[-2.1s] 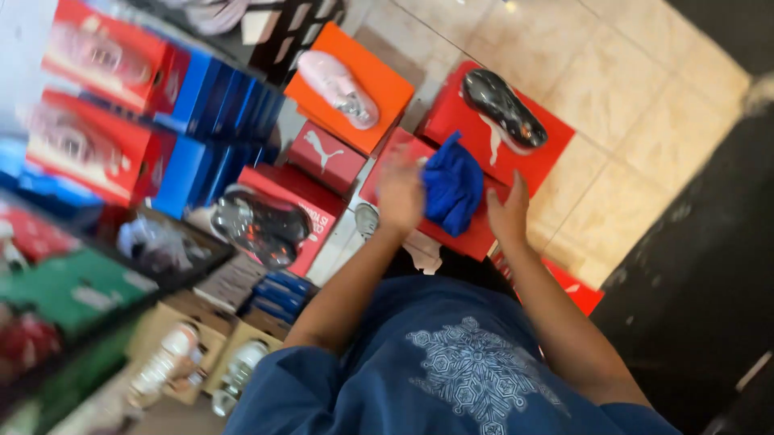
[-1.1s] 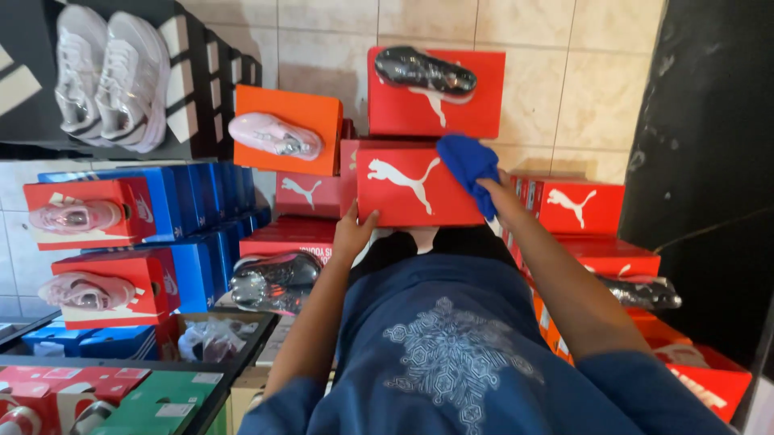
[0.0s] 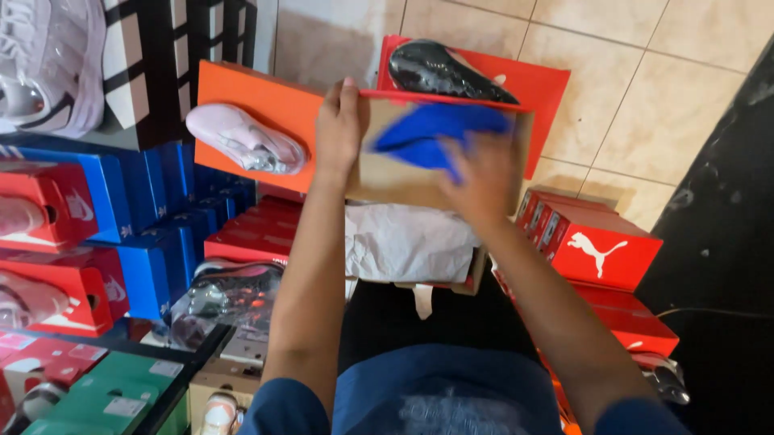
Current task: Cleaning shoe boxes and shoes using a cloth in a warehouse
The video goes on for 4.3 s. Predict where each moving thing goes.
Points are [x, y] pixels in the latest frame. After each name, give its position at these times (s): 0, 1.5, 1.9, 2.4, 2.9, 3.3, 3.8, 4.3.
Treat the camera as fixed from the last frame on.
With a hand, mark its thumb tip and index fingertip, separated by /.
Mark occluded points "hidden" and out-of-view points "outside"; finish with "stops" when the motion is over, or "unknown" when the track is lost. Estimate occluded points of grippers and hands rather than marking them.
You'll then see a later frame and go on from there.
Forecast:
blue cloth: [438, 133] [375, 255] [521, 356] [528, 297] [668, 302] [651, 294] [652, 294] [648, 283]
red Puma shoe box with white logo: [417, 211] [417, 242] [413, 263] [463, 261] [635, 275] [631, 270] [640, 269] [642, 262]
left hand: [348, 85]/[349, 85] [335, 142]/[345, 126] [332, 251]/[332, 225] [399, 264]/[383, 244] [587, 277]/[567, 253] [580, 273]/[570, 257] [594, 274]/[583, 257] [543, 287]/[534, 272]
right hand: [441, 168]/[445, 136] [407, 283]/[400, 260] [536, 333]/[514, 305] [531, 283]/[527, 252] [668, 291]/[671, 275] [658, 286]/[658, 274] [662, 286]/[661, 273] [642, 274]/[634, 279]

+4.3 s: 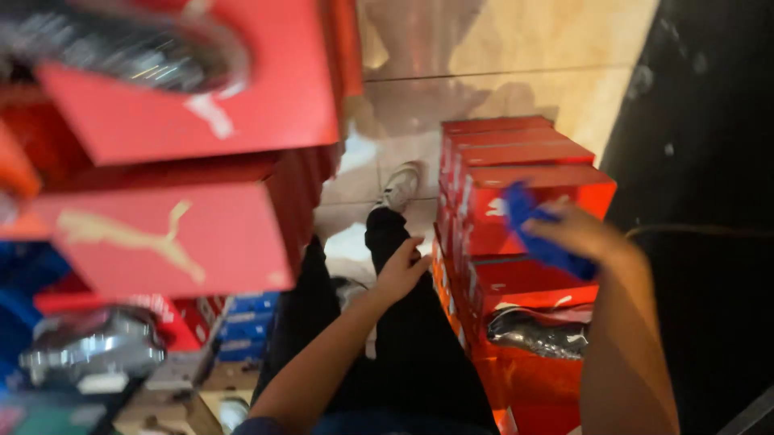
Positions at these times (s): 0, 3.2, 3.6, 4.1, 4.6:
blue cloth: [542, 236] [179, 234] [147, 277] [163, 358] [298, 342]
red Puma shoe box with white logo: hidden [73, 216] outside outside outside
right hand: [532, 226]/[531, 230] [173, 225]/[180, 205] [137, 267]/[141, 243] [142, 348]/[147, 300] [299, 334]/[297, 278]

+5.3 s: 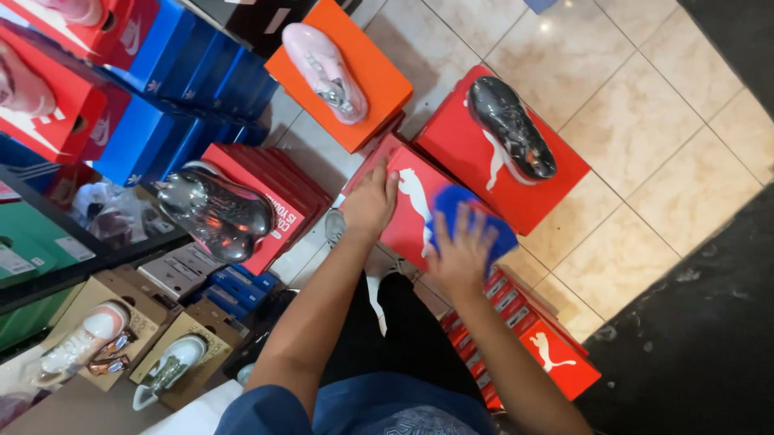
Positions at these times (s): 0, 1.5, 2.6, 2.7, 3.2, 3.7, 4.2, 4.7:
blue cloth: [469, 224] [402, 145] [395, 185] [382, 184] [465, 186] [518, 218] [469, 314] [402, 229]
red Puma shoe box with white logo: [417, 205] [428, 220] [439, 222] [439, 222] [427, 212] [435, 220] [439, 222] [433, 216]
left hand: [394, 173]/[385, 158] [393, 165]/[389, 160] [332, 147]/[355, 145] [329, 146]/[344, 146] [401, 180]/[390, 157] [403, 176]/[390, 156] [402, 181]/[390, 157] [396, 259]/[397, 223]
right hand: [424, 239]/[434, 208] [410, 147]/[415, 144] [387, 226]/[386, 197] [361, 226]/[361, 196] [436, 219]/[452, 193] [485, 240]/[521, 231] [461, 323]/[467, 322] [435, 265]/[438, 244]

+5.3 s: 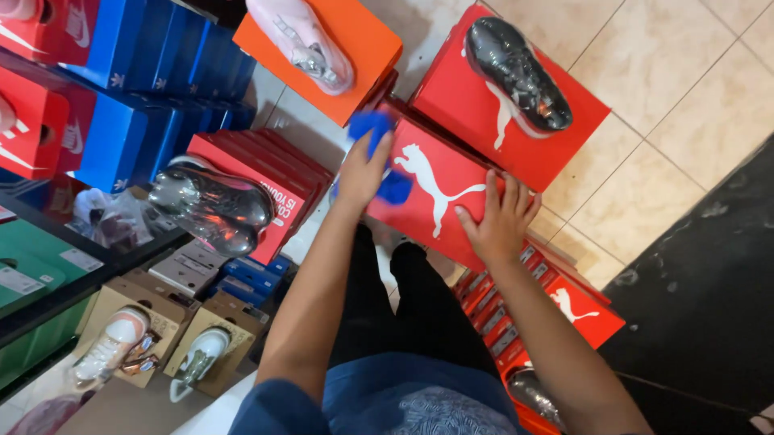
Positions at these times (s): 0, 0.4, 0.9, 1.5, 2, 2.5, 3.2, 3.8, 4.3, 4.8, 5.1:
blue cloth: [379, 155] [394, 230] [368, 206] [435, 278] [459, 166] [485, 66] [547, 133] [500, 178] [290, 235] [336, 216] [358, 276]
red Puma shoe box with white logo: [441, 191] [435, 188] [433, 184] [426, 184] [472, 178] [470, 172] [458, 170] [462, 179] [435, 190] [435, 211] [465, 274]
left hand: [389, 138]/[385, 132] [393, 215]/[381, 214] [356, 204]/[356, 196] [427, 249]/[429, 255] [507, 210]/[494, 191] [503, 99]/[495, 60] [551, 181]/[557, 144] [475, 212]/[484, 197] [319, 220]/[314, 225] [377, 198]/[365, 181] [397, 267]/[384, 243]
right hand: [457, 205]/[489, 171] [454, 206]/[489, 170] [457, 203]/[493, 171] [454, 207]/[487, 170] [595, 201]/[565, 172] [526, 213]/[537, 180] [522, 219]/[542, 182] [519, 221]/[536, 196] [478, 231]/[508, 218] [476, 241]/[497, 232] [504, 318]/[524, 307]

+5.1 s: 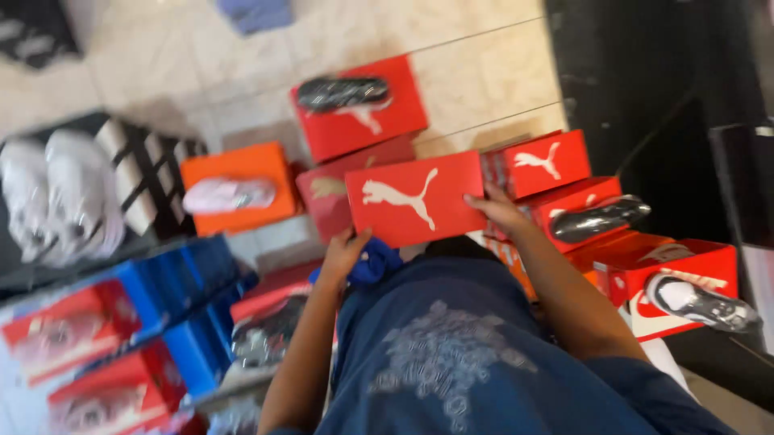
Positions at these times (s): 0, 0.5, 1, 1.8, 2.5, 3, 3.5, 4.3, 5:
blue cloth: [369, 262] [500, 204] [524, 210] [528, 209] [524, 198] [468, 165] [375, 212] [394, 142] [364, 158]
red Puma shoe box with white logo: [416, 199] [547, 150] [560, 166] [568, 161] [565, 158] [567, 146] stops
left hand: [377, 233]/[366, 235] [516, 177]/[499, 181] [535, 186]/[517, 190] [543, 187]/[520, 189] [544, 176]/[512, 171] [456, 169]/[453, 166] [350, 222]/[352, 214] [314, 189]/[302, 196] [313, 191]/[302, 198]
right hand: [462, 197]/[474, 182] [582, 128]/[590, 133] [591, 153]/[592, 153] [603, 134]/[598, 138] [605, 125]/[599, 130] [496, 179]/[483, 145] [380, 203]/[376, 196] [399, 177]/[387, 155] [379, 192]/[356, 172]

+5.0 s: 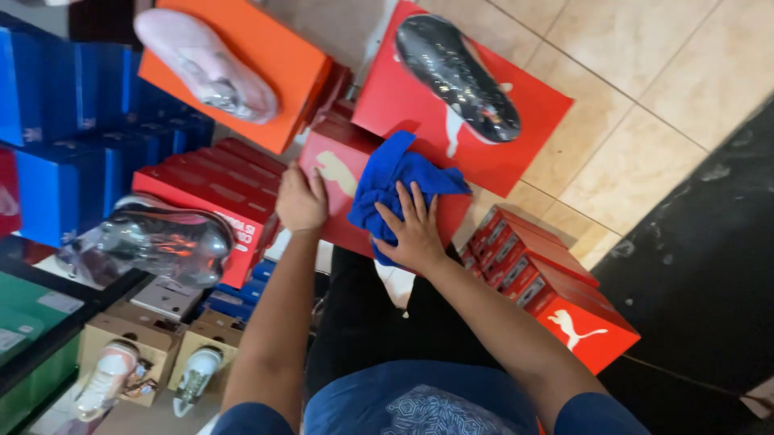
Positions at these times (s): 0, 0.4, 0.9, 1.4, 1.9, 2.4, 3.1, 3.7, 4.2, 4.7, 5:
blue cloth: [399, 191] [390, 191] [392, 193] [464, 212] [493, 165] [440, 275] [423, 273] [501, 150] [445, 93] [492, 71] [438, 8]
black shoe in plastic wrap: [457, 79] [457, 79] [457, 79] [457, 79] [458, 79] [370, 201] [359, 217] [367, 228] stops
left hand: [315, 171]/[298, 163] [314, 172]/[295, 159] [313, 171]/[296, 158] [353, 155]/[345, 121] [434, 37]/[408, 8] [336, 161]/[317, 142] [307, 195]/[292, 179] [362, 119]/[356, 100] [381, 76]/[378, 73] [392, 75]/[381, 49] [390, 75]/[379, 51]
right hand: [379, 238]/[376, 203] [371, 230]/[373, 202] [373, 232]/[373, 203] [475, 219]/[496, 195] [523, 158]/[510, 148] [441, 272]/[450, 228] [427, 261]/[438, 234] [504, 157]/[542, 115] [402, 133]/[404, 97] [436, 91]/[468, 52] outside/[430, 12]

